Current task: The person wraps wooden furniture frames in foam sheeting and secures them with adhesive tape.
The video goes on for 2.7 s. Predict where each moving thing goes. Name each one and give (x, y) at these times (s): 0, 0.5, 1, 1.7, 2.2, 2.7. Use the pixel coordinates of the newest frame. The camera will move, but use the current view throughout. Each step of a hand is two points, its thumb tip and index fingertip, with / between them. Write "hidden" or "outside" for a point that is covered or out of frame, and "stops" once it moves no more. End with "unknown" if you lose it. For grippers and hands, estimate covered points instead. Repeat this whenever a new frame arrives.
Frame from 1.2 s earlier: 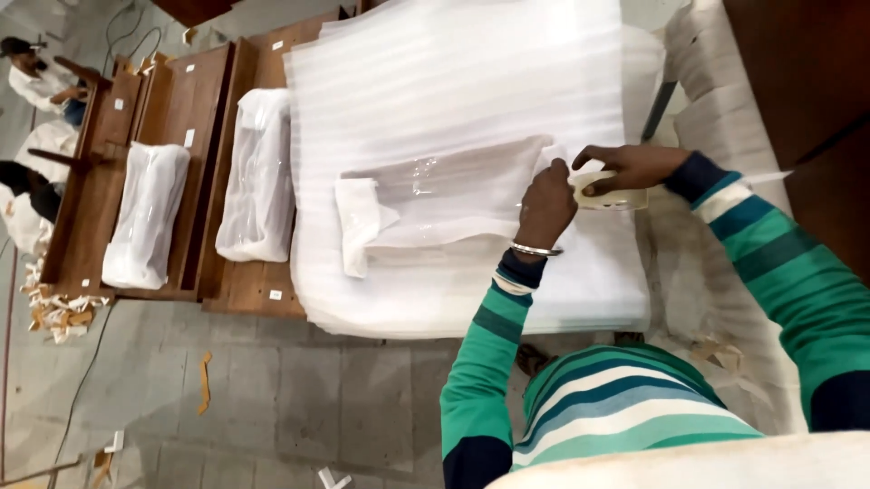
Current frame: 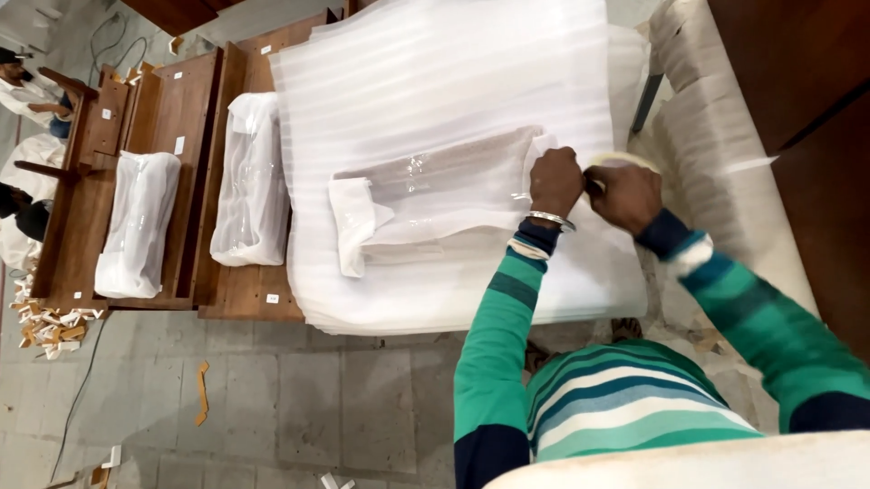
roll of adhesive tape: (624, 174) (665, 192) (505, 114) (468, 114) stops
foam-wrapped wooden frame: (440, 198) (440, 198) (440, 198) (440, 198) (421, 213) (415, 215)
left hand: (582, 179)/(573, 177) (585, 191)/(556, 155) (514, 287)/(514, 282) (461, 273)/(481, 266) (444, 223)/(466, 220) (481, 262)/(481, 247)
right hand: (591, 188)/(591, 180) (659, 177)/(663, 168) (508, 137)/(490, 109) (454, 168)/(462, 148) (446, 177)/(445, 151) (436, 220)/(420, 179)

